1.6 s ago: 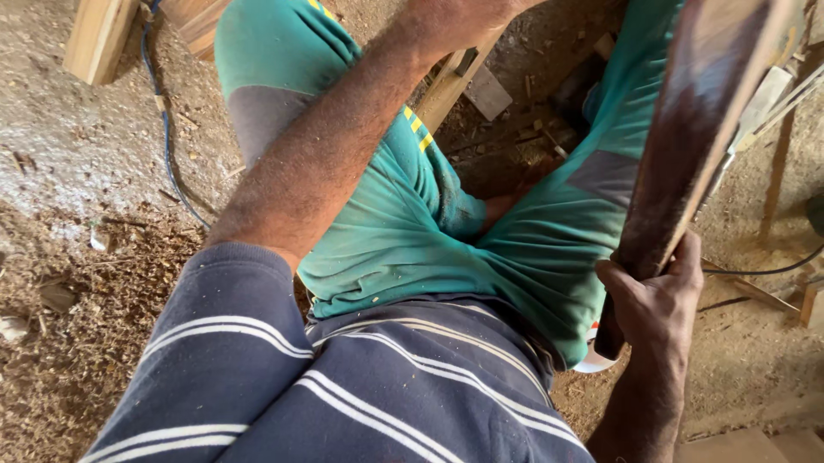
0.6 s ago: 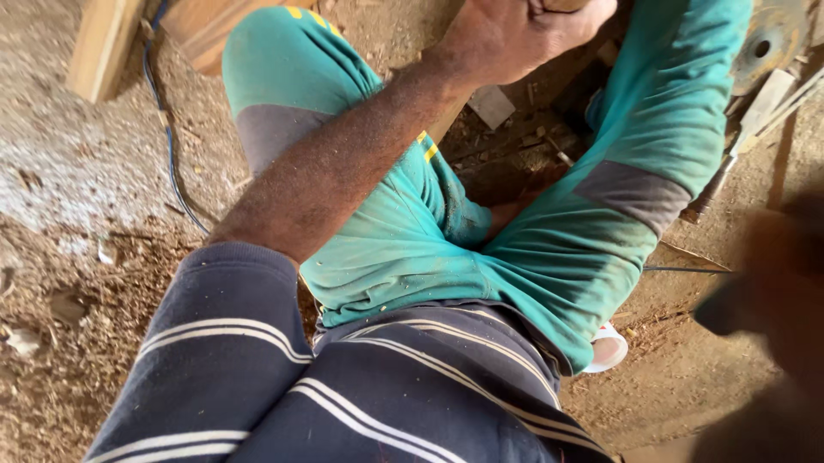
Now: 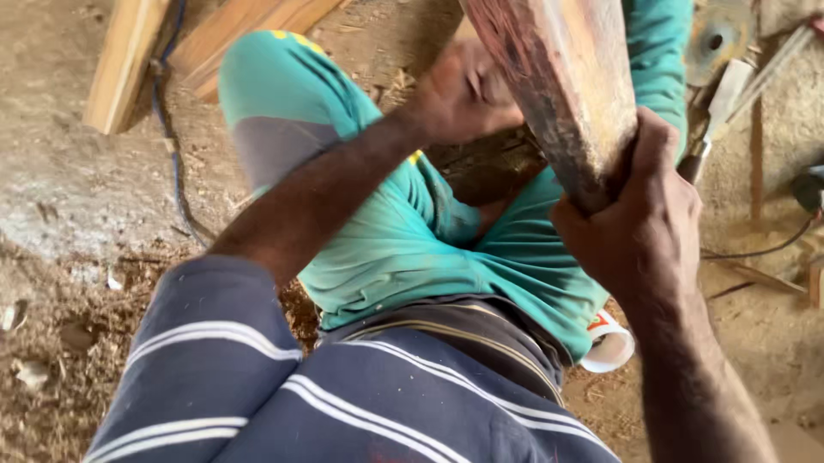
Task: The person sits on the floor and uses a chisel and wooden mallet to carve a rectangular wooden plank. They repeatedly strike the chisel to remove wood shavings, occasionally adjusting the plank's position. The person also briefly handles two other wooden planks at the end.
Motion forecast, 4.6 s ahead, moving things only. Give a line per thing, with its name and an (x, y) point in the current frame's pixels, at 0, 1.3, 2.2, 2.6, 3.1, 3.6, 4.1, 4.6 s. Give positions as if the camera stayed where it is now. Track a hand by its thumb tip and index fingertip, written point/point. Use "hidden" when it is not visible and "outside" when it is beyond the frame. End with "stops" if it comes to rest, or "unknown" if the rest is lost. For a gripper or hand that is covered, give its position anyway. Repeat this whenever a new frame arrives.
dark wooden club mallet: (566, 96) (639, 130) (432, 130) (325, 286) (311, 173) (407, 135) (428, 116) (355, 213)
wood-handled chisel with teal band: (487, 80) hidden hidden (416, 141) (419, 136) (455, 88) (459, 85) (457, 141)
left hand: (536, 83)/(525, 48) outside/(441, 20) (445, 151)/(433, 133) (450, 156)/(439, 137) (456, 144)/(441, 134) (464, 158)/(457, 129) (470, 150)/(455, 123) (487, 144)/(476, 137)
right hand: (586, 209)/(646, 145) (584, 225)/(657, 167) (519, 264)/(588, 203) (497, 330)/(540, 243) (529, 270)/(539, 205) (529, 233)/(538, 161) (534, 239)/(563, 155) (547, 244)/(565, 160)

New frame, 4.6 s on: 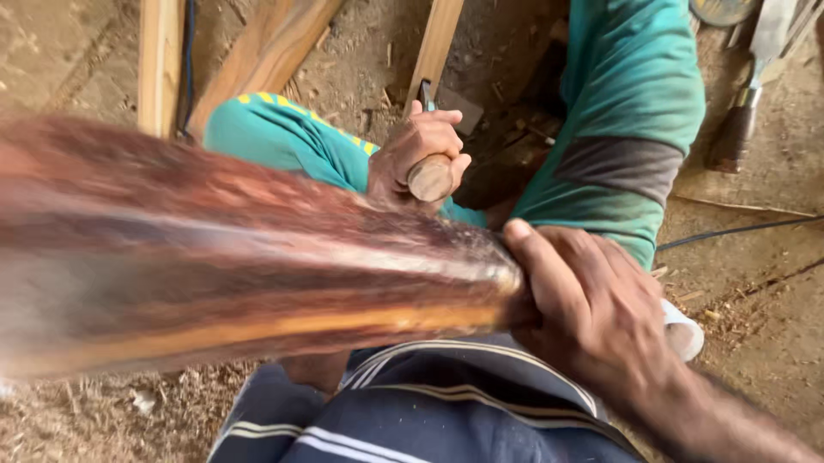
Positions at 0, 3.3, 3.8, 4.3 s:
dark wooden club mallet: (303, 264) (696, 86) (690, 83) (694, 79)
wood-handled chisel with teal band: (430, 161) (406, 140) (398, 91) (388, 35)
left hand: (462, 158)/(448, 152) (457, 118)/(425, 119) unknown
right hand: (517, 261)/(504, 178) (650, 189)/(701, 140) (647, 187)/(700, 138) (654, 189)/(709, 146)

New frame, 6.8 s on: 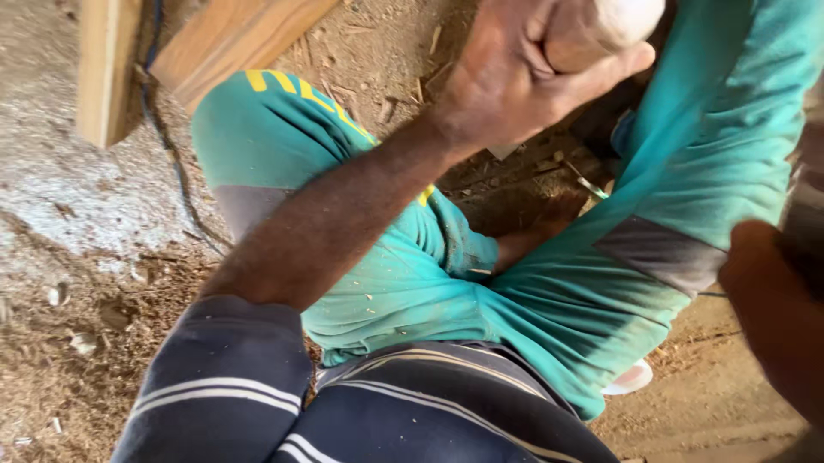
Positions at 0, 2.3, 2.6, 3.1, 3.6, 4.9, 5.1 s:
dark wooden club mallet: (805, 244) (821, 397) (698, 228) (706, 262) (750, 274) (371, 283) (388, 235)
wood-handled chisel with teal band: (592, 32) (527, 44) (534, 98) (517, 78) hidden (441, 176) (452, 174)
left hand: (645, 55)/(618, 18) (592, 66)/(570, 68) (573, 149)/(564, 101) (556, 119)/(509, 96) (475, 18)/(451, 61) (441, 227)/(436, 223) (423, 261)/(435, 190)
right hand: (681, 214)/(764, 160) (690, 358)/(739, 356) (633, 311)/(741, 264) (642, 312)/(741, 287) (645, 345)/(775, 315) (521, 327)/(525, 283) (532, 351)/(560, 302)

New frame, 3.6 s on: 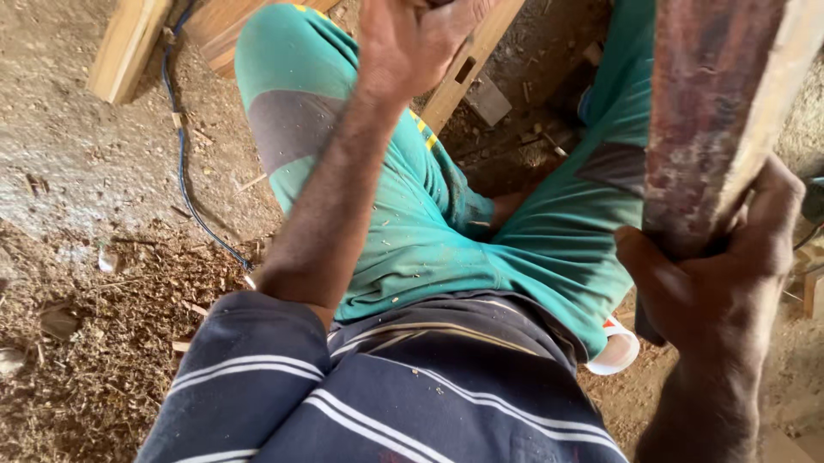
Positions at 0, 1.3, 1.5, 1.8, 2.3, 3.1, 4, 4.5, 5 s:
dark wooden club mallet: (708, 135) (398, 189) (416, 141) (378, 227) (419, 98) (609, 68) (612, 95) (593, 148) (522, 205)
wood-handled chisel with teal band: hidden (450, 120) (464, 107) (442, 156) (489, 70) (491, 34) (481, 63) (482, 45) hidden
left hand: outside/(459, 24) (448, 172)/(446, 159) (438, 187)/(448, 124) (454, 183)/(463, 163) (442, 117)/(487, 100) (503, 65)/(499, 32) (498, 83)/(482, 60) (516, 44)/(514, 38) unknown
right hand: (639, 230)/(733, 161) (530, 242)/(535, 184) (542, 262)/(567, 193) (518, 268)/(518, 211) (524, 233)/(552, 123) (614, 161)/(699, 79) (599, 156)/(705, 30) (550, 236)/(598, 174) (509, 264)/(548, 213)

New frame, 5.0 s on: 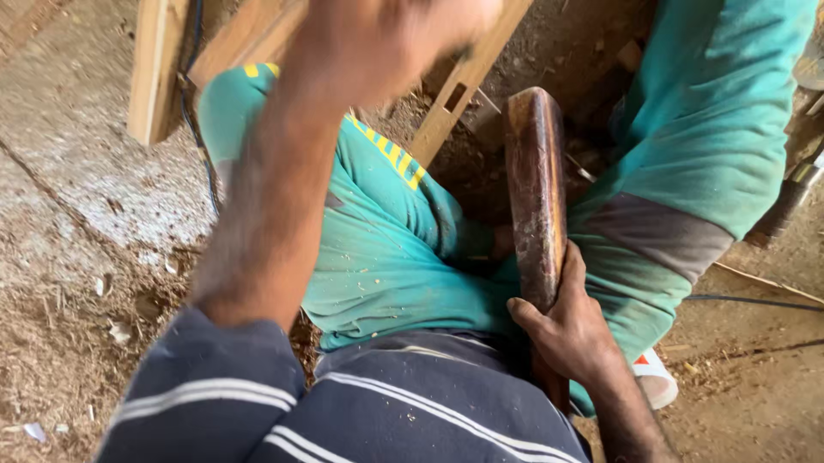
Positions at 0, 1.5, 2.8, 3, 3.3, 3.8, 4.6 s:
dark wooden club mallet: (538, 231) (524, 224) (517, 224) (513, 223) (511, 219) (531, 251) (591, 242)
wood-handled chisel with teal band: hidden (428, 30) (408, 48) (401, 45) (384, 31) (379, 28) (367, 29)
right hand: (514, 301)/(573, 239) (500, 285)/(565, 226) (495, 287)/(561, 225) (493, 286)/(557, 223) (491, 287)/(551, 223) (513, 308)/(555, 228) (567, 315)/(621, 225)

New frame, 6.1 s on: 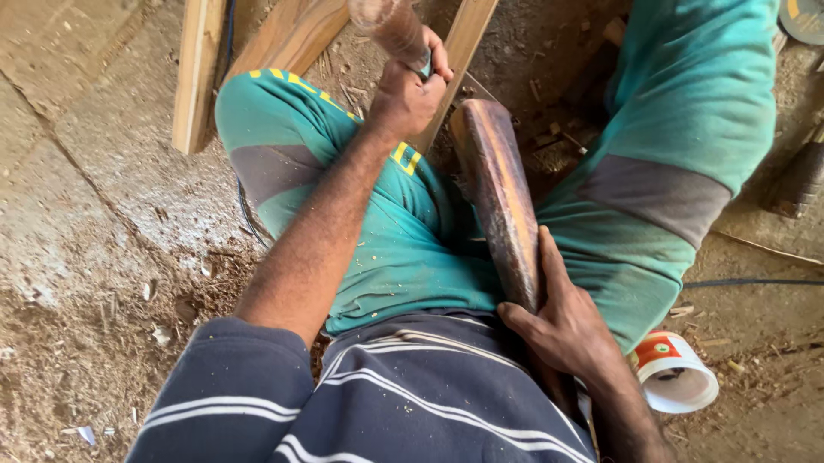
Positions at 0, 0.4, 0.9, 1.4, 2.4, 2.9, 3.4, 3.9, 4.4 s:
dark wooden club mallet: (511, 238) (505, 247) (492, 260) (474, 179) (536, 225) (599, 197) (623, 173) (643, 162) (690, 150)
wood-handled chisel with teal band: (408, 46) outside (366, 78) (313, 136) (392, 10) (422, 45) (436, 30) outside (524, 7)
left hand: (440, 73)/(440, 70) outside (431, 152)/(425, 134) (270, 99)/(294, 73) outside/(440, 1) (485, 52)/(468, 1) (503, 24)/outside (527, 14)/(450, 35) (583, 21)/(545, 34)
right hand: (502, 308)/(552, 226) (505, 302)/(541, 223) (468, 233)/(488, 169) (446, 226)/(459, 173) (500, 227)/(523, 160) (563, 275)/(599, 198) (569, 264)/(595, 231) (576, 271)/(611, 223) (619, 258)/(669, 201)

